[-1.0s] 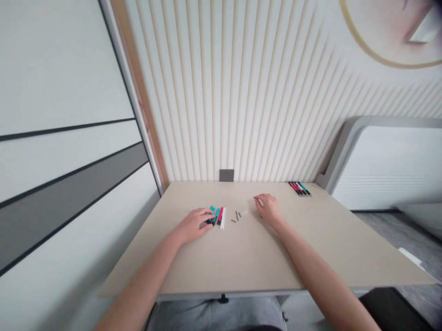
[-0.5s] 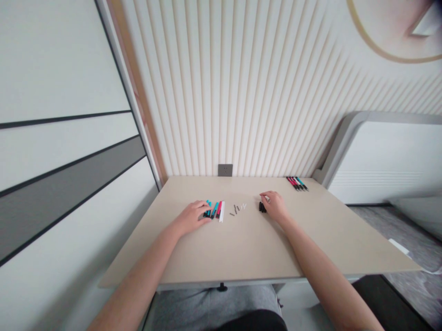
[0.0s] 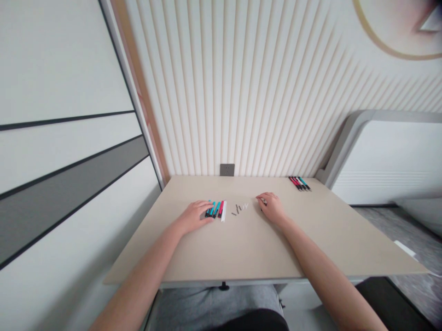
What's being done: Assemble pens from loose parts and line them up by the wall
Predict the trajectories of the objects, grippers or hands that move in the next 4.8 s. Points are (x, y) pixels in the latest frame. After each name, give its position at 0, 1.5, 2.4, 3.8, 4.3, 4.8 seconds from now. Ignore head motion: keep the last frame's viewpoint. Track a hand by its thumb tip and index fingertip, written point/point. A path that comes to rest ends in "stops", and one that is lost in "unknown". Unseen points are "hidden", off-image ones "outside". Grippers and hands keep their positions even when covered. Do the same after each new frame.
left hand: (213, 220)/(215, 207) (203, 210)/(205, 208) (210, 210)/(216, 206) (210, 210)/(211, 208) stops
right hand: (260, 200)/(256, 200) (240, 219)/(236, 219) (240, 221)/(236, 221) (250, 207)/(246, 205) (250, 207)/(250, 207) (252, 207)/(249, 207)

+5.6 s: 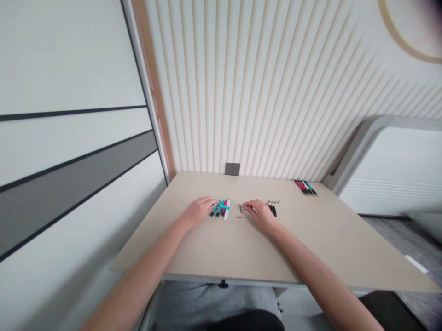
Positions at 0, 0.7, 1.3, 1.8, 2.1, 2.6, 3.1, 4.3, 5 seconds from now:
white ink refill: hidden hidden hidden hidden hidden hidden (227, 217) (226, 235) (237, 206)
left hand: (215, 208)/(219, 205) (219, 212)/(223, 209) (220, 213)/(221, 211) (221, 215)/(222, 211) (221, 215)/(222, 211) (216, 207)/(218, 204) stops
right hand: (246, 208)/(243, 208) (238, 212)/(237, 212) (237, 215)/(236, 213) (238, 215)/(235, 213) (240, 214)/(234, 207) (234, 221)/(227, 219) (233, 225)/(226, 223) (229, 232)/(226, 233) (245, 208)/(243, 208)

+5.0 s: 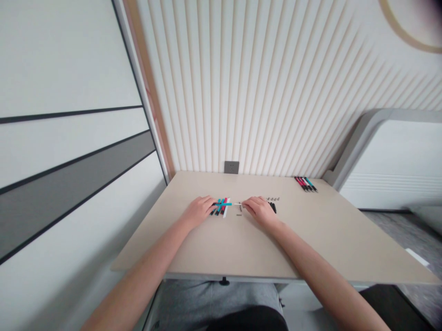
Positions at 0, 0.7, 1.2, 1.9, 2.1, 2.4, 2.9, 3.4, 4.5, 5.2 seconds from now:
right hand: (245, 207)/(243, 206) (245, 208)/(242, 208) (239, 213)/(233, 210) (243, 210)/(241, 210) (243, 211)/(240, 211) (240, 214)/(238, 204) (242, 215)/(240, 213) (252, 201)/(251, 202) stops

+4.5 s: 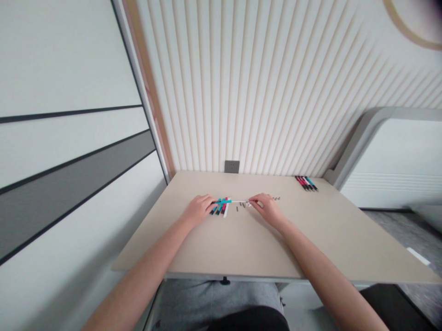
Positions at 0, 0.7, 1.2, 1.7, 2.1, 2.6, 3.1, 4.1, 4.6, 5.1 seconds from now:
black pen grip: (267, 205) (267, 205) (267, 205) (267, 205) (267, 205) (267, 205) (265, 204) (253, 197) (248, 198) (240, 206)
right hand: (251, 202)/(249, 202) (251, 202)/(250, 202) (251, 203)/(249, 203) (246, 206)/(245, 206) (246, 206)/(245, 207) (266, 197)/(265, 199) (264, 202)/(267, 203) (258, 194)/(256, 193) (254, 197)/(252, 196) (245, 209)/(243, 205)

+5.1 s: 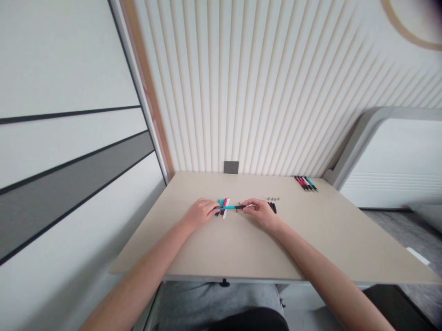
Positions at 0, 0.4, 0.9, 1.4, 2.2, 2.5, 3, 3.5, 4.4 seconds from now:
metal pen tip: (268, 199) (268, 199) (268, 199) (268, 199) (268, 199) (268, 199) (269, 198) (269, 198) (246, 206)
right hand: (244, 210)/(242, 206) (244, 205)/(241, 205) (242, 211)/(240, 209) (243, 210)/(241, 212) (243, 210)/(245, 224) (243, 213)/(241, 211) (260, 197)/(258, 196) (269, 197)/(268, 197) (249, 208)/(247, 207)

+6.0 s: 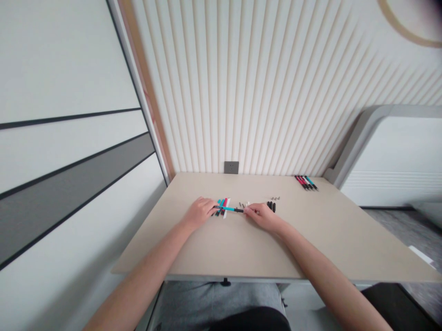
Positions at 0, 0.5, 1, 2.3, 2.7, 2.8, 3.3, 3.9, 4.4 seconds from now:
teal pen barrel: (226, 209) (227, 209) (227, 208) (228, 204) (228, 204) (229, 204) (231, 203) (233, 201) (321, 183)
black pen grip: (239, 211) (240, 210) (241, 209) (242, 205) (243, 204) (243, 204) (244, 203) (246, 202) (329, 190)
left hand: (219, 209)/(218, 208) (219, 210)/(218, 208) (220, 211)/(218, 209) (219, 207)/(212, 211) (219, 207)/(212, 210) (220, 209)/(212, 211) (221, 208)/(213, 209) (216, 203)/(216, 200) (214, 201)/(213, 205)
right hand: (246, 211)/(246, 217) (245, 212)/(245, 215) (243, 214)/(240, 210) (245, 209)/(242, 206) (246, 208)/(242, 205) (245, 208)/(242, 205) (246, 205)/(243, 203) (250, 204)/(247, 202) (330, 191)/(330, 192)

